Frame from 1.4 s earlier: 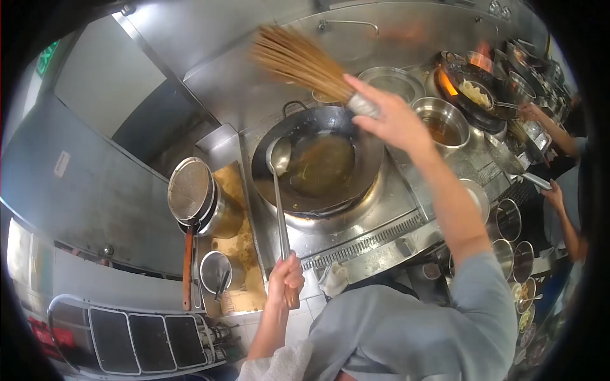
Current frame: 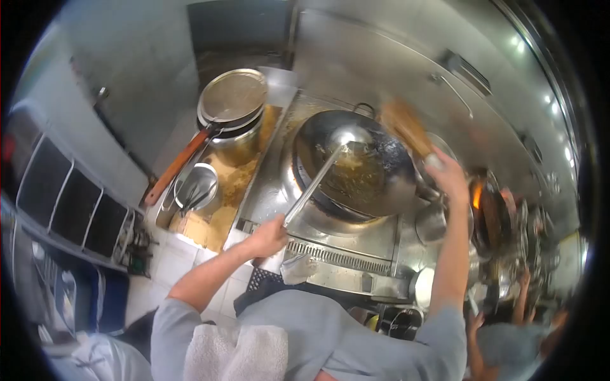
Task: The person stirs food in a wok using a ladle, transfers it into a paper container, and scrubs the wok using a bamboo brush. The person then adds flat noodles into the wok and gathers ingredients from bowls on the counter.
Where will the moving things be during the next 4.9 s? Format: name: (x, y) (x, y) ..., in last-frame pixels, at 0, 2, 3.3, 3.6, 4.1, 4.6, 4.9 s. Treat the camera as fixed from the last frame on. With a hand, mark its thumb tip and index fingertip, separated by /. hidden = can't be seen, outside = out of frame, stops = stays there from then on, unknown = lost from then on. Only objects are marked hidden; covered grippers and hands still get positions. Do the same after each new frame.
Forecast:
bamboo wok brush: (413, 134) hidden (370, 172) (356, 176) (351, 149) (349, 160) (405, 180)
steel ladle with wooden handle: (311, 189) (244, 230) stops
small white cloth: (297, 269) hidden (250, 258) (247, 266) (264, 273) (294, 252) (337, 224)

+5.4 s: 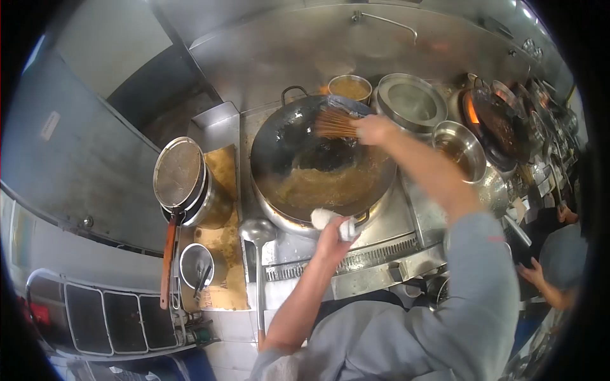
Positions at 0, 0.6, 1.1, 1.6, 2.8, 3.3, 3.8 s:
bamboo wok brush: (343, 126) (314, 165) (300, 183) (346, 207) (367, 215) (373, 178) (379, 211)
large black wok: (323, 158) (317, 161) (318, 163) (293, 152) (297, 151) (294, 150) (303, 153)
small white cloth: (334, 223) (308, 225) (309, 226) (273, 220) (299, 254) stops
left hand: (342, 216)/(344, 214) (320, 223)/(321, 220) (322, 218)/(326, 217) (283, 222)/(282, 216) (310, 256)/(302, 249) (307, 252)/(300, 246) (309, 253)/(299, 244)
right hand: (365, 145)/(358, 134) (330, 185)/(321, 164) (321, 201)/(317, 177) (362, 240)/(369, 211) (410, 227)/(385, 200) (420, 219)/(392, 188) (420, 232)/(405, 203)

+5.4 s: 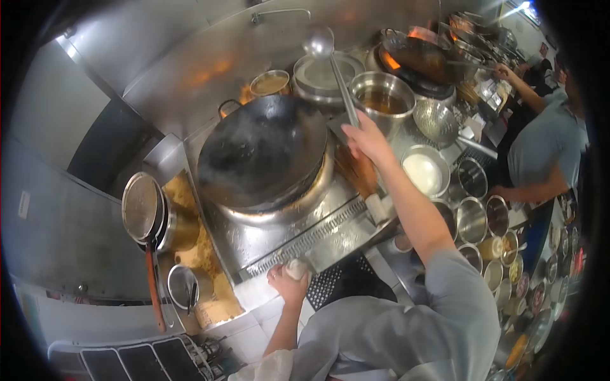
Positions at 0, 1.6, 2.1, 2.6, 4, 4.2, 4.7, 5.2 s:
steel ladle with wooden handle: (343, 93) hidden hidden (297, 146) (297, 146) (297, 146) (297, 146) (300, 155)
medium steel bowl: hidden hidden hidden outside (230, 294) (239, 288) (243, 291) (228, 279)
flat white noodles: hidden hidden outside outside (245, 284) (249, 282) (247, 285) (230, 280)
left hand: (304, 269)/(289, 266) (399, 311)/(400, 302) (415, 310)/(414, 303) (427, 355)/(441, 341) (275, 292)/(260, 268) (279, 289)/(264, 268) (279, 296)/(265, 275) (248, 306)/(236, 288)
right hand: (345, 128)/(346, 119) (477, 315)/(473, 295) outside outside (268, 260)/(252, 251) (262, 256)/(240, 248) (263, 284)/(245, 278) (332, 167)/(325, 157)

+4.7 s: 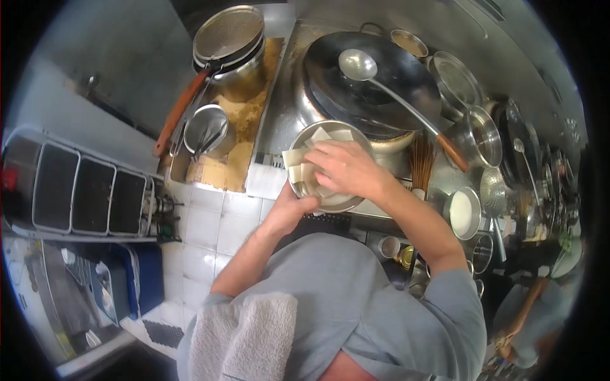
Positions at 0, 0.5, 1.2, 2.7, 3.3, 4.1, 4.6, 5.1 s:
steel ladle with wooden handle: (403, 105) (404, 112) (464, 98) (438, 123) (420, 115) (436, 129) (366, 195) (267, 182)
medium steel bowl: (332, 166) (301, 146) (297, 163) (344, 19) (287, 151) (392, 185) (202, 137) (257, 190)
flat white noodles: (313, 167) (281, 151) (267, 167) (373, 84) stops
left hand: (315, 200)/(312, 172) (278, 187)/(273, 164) (271, 197)/(269, 177) (313, 44)/(296, 22) (265, 170)/(272, 170) (354, 172)/(356, 163) (190, 178)/(191, 171) (226, 211)/(227, 198)
right hand: (322, 177)/(312, 159) (425, 142)/(424, 131) (458, 104)/(456, 104) (435, 159)/(437, 140) (419, 141)/(418, 133) (430, 175)/(434, 166) (380, 251)/(372, 215) (252, 208)/(252, 208)

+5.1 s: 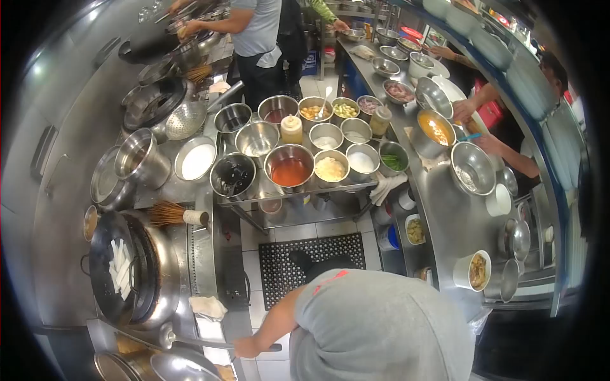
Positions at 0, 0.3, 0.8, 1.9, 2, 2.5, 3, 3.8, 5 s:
steel ladle with wooden handle: (214, 344) (245, 353) hidden hidden hidden hidden hidden hidden hidden
medium steel bowl: (186, 368) (210, 332) (421, 196) hidden hidden (470, 210) stops
left hand: outside/(214, 380) (226, 346)/(219, 342) (297, 218)/(291, 206) (133, 262)/(129, 256) (133, 249)/(130, 243) (329, 123)/(330, 115) (466, 129)/(464, 125) (386, 113)/(382, 109) (123, 269)/(120, 265)
right hand: (243, 352)/(244, 352) (225, 296)/(230, 305) (433, 215)/(431, 210) (334, 208)/(337, 207) (340, 215)/(344, 211) (455, 169)/(453, 167) (518, 190)/(521, 188) (517, 180)/(519, 182) (379, 216)/(377, 220)

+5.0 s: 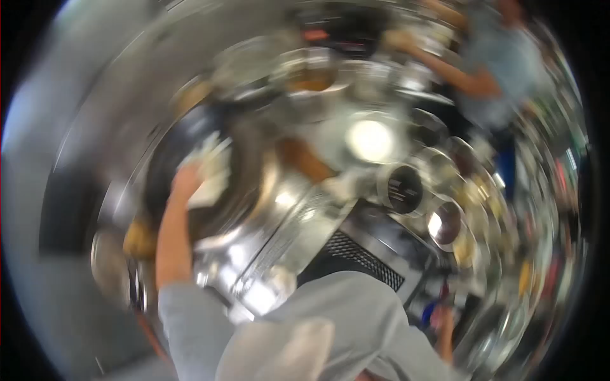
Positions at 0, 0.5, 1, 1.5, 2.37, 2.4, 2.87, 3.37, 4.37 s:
off-white rag: (467, 283) (467, 283) (467, 283) (467, 283) (467, 283) (467, 283) (467, 283) (467, 283) (456, 296)
left hand: (199, 176)/(198, 168) (302, 162)/(301, 157) (312, 172)/(312, 166) (311, 178)/(311, 173) (358, 195)/(360, 189) (362, 197)/(363, 192) (400, 239)/(401, 231) (430, 305)/(429, 297) (460, 290)/(461, 289)
right hand: (443, 305)/(440, 306) (395, 330)/(397, 329) (408, 322)/(409, 320) (403, 326)/(404, 324) (478, 339)/(481, 335) (486, 341)/(490, 338) (504, 359)/(509, 353) (509, 358)/(516, 352) outside

